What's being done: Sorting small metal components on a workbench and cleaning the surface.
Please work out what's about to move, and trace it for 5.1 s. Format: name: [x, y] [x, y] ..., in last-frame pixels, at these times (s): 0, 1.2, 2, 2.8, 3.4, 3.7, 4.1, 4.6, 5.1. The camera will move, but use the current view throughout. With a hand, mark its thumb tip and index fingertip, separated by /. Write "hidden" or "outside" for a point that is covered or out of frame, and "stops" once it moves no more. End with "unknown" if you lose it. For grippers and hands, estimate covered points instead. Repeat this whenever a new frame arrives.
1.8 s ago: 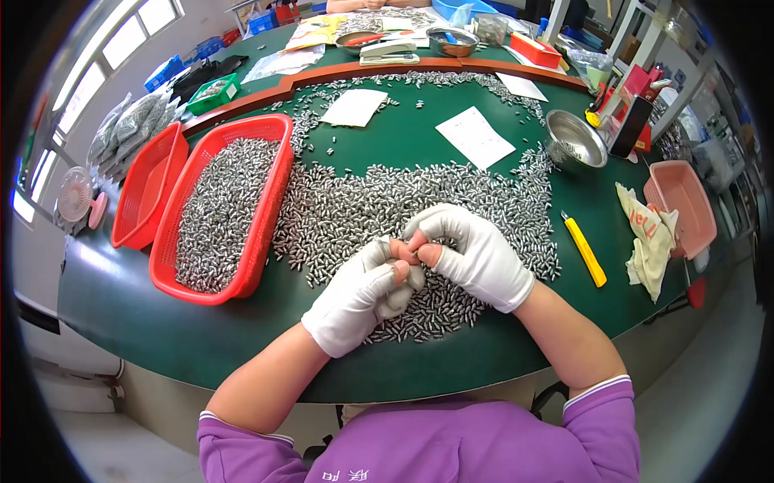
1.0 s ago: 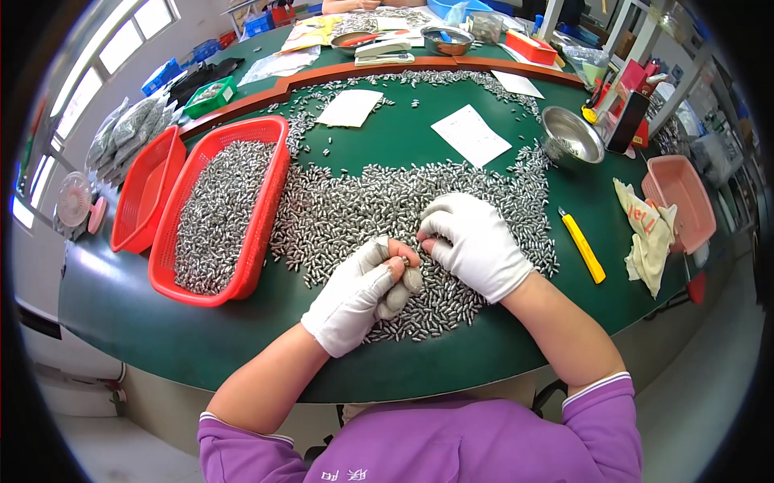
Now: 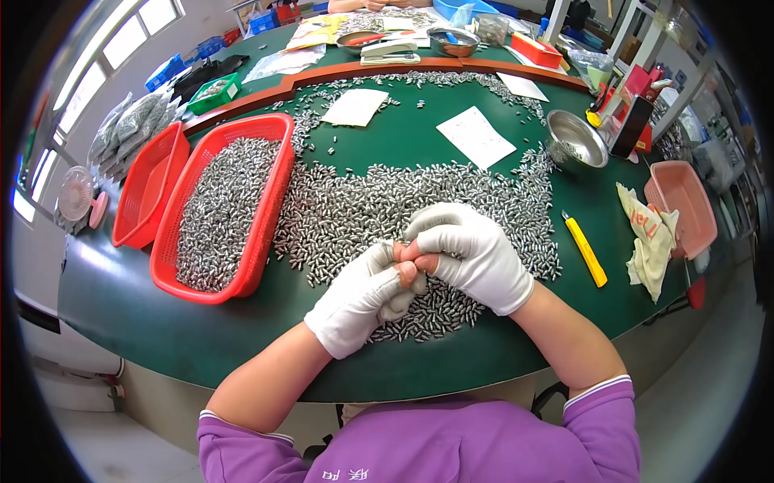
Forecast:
left hand: [412, 261]/[414, 262] [402, 256]/[416, 256] [396, 247]/[409, 272] [407, 262]/[410, 265] [403, 256]/[405, 260] [396, 253]/[401, 259] [393, 248]/[399, 257] [392, 258]/[397, 263] [402, 263]/[404, 268]
right hand: [417, 267]/[413, 249] [427, 244]/[429, 233] [417, 268]/[420, 254] [420, 265]/[416, 248] [430, 252]/[432, 240] [424, 265]/[426, 245] [423, 259]/[429, 242] [425, 259]/[431, 245] [420, 252]/[415, 239]

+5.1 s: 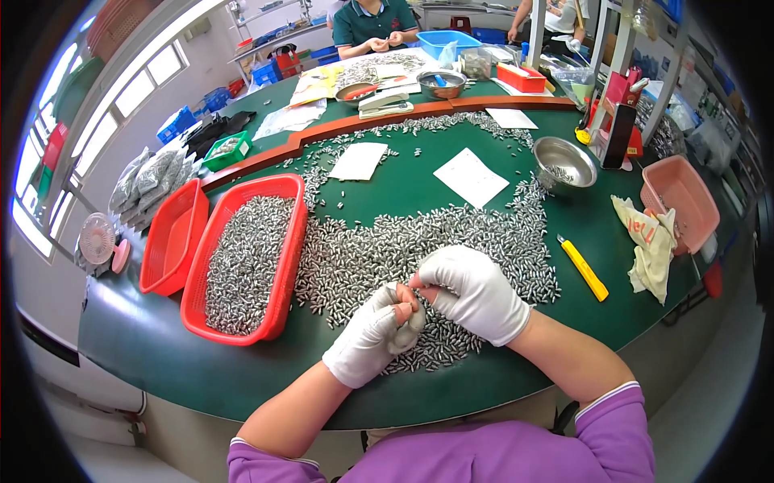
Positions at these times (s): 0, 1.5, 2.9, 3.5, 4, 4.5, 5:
handful of small silver metal pieces: [405, 307] [405, 308] [402, 298] [393, 293] [395, 293] [407, 305] [404, 300]
left hand: [407, 302]/[410, 306] [416, 302]/[409, 300] [403, 293]/[409, 297] [388, 285]/[400, 290] [387, 283]/[400, 286] [415, 298]/[415, 301] [405, 291]/[411, 299]
right hand: [424, 291]/[418, 280] [421, 313]/[407, 296] [429, 283]/[427, 269] [443, 277]/[446, 274] [435, 289]/[437, 281] [422, 304]/[417, 290] [425, 296]/[421, 283]

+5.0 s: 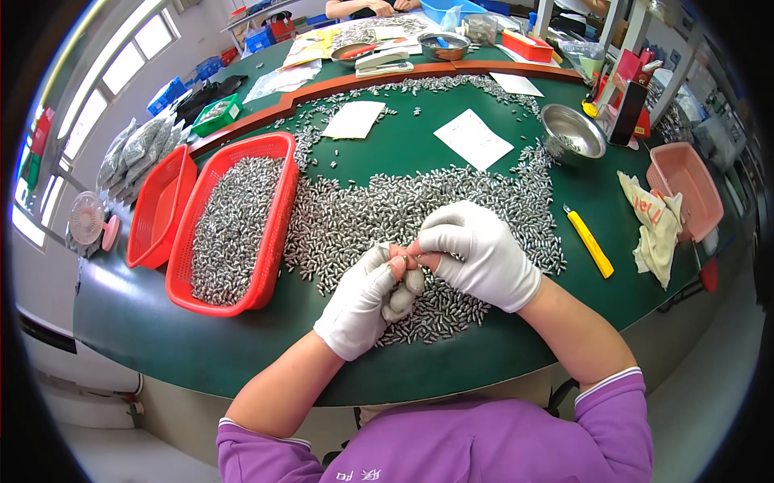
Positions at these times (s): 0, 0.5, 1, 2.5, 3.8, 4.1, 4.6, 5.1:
yellow utility knife: [590, 243] [590, 243] hidden [505, 377] [586, 280] [594, 230] stops
handful of small silver metal pieces: [402, 266] [360, 240] [215, 216] hidden hidden hidden hidden hidden
small silver metal piece: [415, 260] [440, 209] [553, 196] [456, 354] [420, 320] hidden hidden hidden
left hand: [402, 256]/[408, 265] [353, 223]/[365, 233] [218, 213]/[217, 214] [444, 358]/[446, 351] [425, 318]/[429, 314] [390, 249]/[392, 236] [366, 254]/[358, 243] [372, 261]/[365, 251]
right hand: [424, 261]/[420, 247] [448, 214]/[443, 203] [551, 201]/[553, 183] [507, 399]/[500, 363] [577, 305]/[583, 262] [584, 245]/[584, 223] [423, 253]/[425, 243] [424, 254]/[425, 242]

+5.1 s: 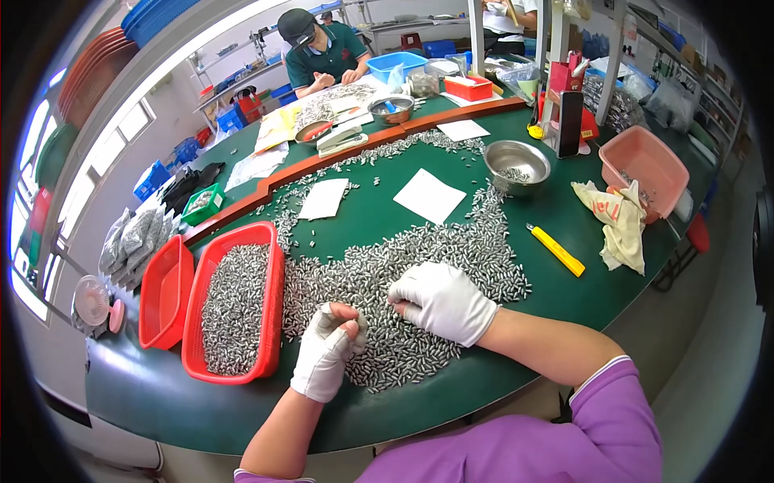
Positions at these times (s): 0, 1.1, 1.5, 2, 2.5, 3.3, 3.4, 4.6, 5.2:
left hand: [354, 322]/[348, 315] [373, 334]/[378, 329] [375, 339]/[379, 332] [380, 339]/[385, 333] [377, 331]/[386, 333] [378, 335]/[380, 332] [378, 334]/[379, 332] [373, 329]/[383, 333] [387, 340]/[382, 334]
right hand: [398, 309]/[397, 298] [387, 332]/[378, 316] [391, 336]/[387, 322] [388, 342]/[375, 331] [405, 315]/[406, 308] [399, 328]/[395, 317] [398, 328]/[395, 316] [400, 315]/[393, 300] [396, 336]/[396, 326]

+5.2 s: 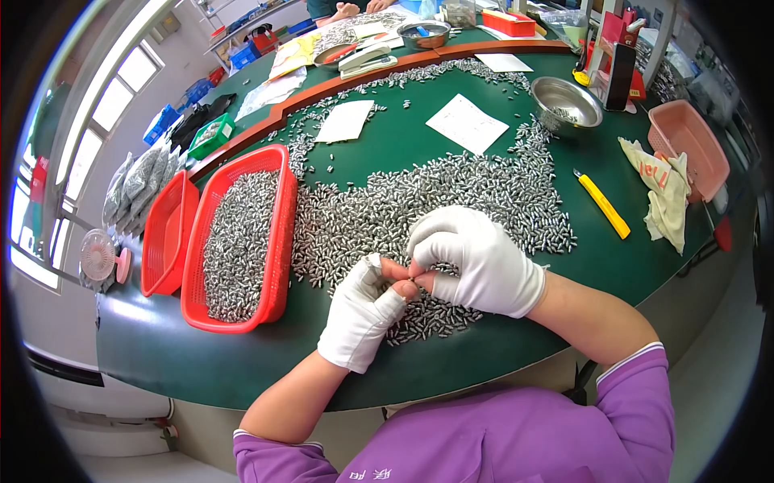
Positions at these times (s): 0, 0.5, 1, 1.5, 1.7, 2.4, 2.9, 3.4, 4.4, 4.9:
yellow utility knife: [603, 204] [603, 204] [603, 204] [603, 204] [603, 204] [608, 230] [500, 364] [490, 370] stops
small silver metal piece: [412, 280] [409, 278] [414, 284] [407, 279] [409, 281] [442, 345] [447, 347] stops
left hand: [413, 285]/[406, 278] [409, 284]/[399, 275] [411, 286]/[405, 279] [403, 280]/[400, 278] [413, 282]/[406, 277] [441, 351]/[435, 347] [440, 353]/[437, 345] [439, 355]/[432, 353] stops
right hand: [424, 281]/[426, 269] [422, 281]/[421, 268] [425, 279]/[422, 270] [462, 173]/[464, 164] [516, 129]/[512, 107] [615, 253]/[605, 238] [523, 390]/[508, 352] [510, 401]/[494, 360] stops

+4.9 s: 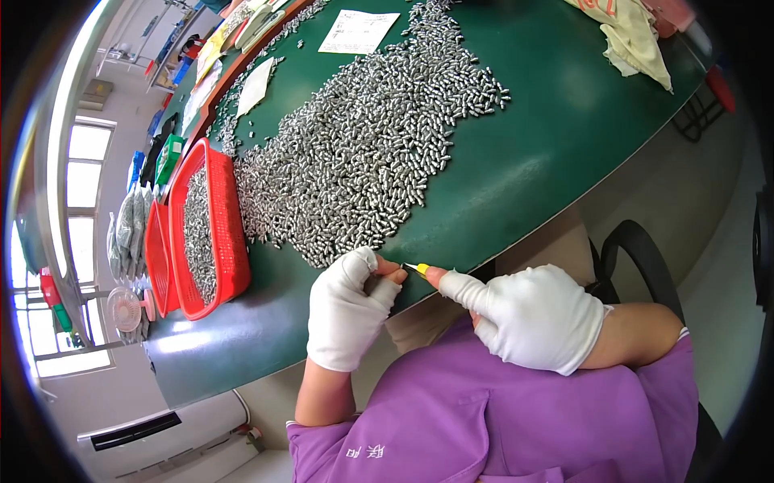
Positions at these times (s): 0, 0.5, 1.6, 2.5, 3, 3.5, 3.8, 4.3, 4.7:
yellow utility knife: [440, 279] [519, 130] [543, 52] stops
small silver metal piece: [402, 267] [374, 248] hidden hidden hidden hidden hidden hidden hidden
left hand: [396, 275]/[386, 276] [367, 253]/[361, 249] [284, 180]/[299, 173] [321, 186]/[342, 179] [301, 176]/[337, 177] [324, 188]/[337, 191] [322, 189]/[334, 191] [310, 186]/[333, 189] [297, 183]/[322, 186]
right hand: [486, 310]/[437, 265] [554, 178]/[510, 112] [372, 138]/[368, 127] [343, 175]/[316, 163] [364, 142]/[358, 132] [343, 193]/[328, 173] [344, 192]/[334, 171] [345, 173]/[325, 155] [371, 154]/[372, 140]

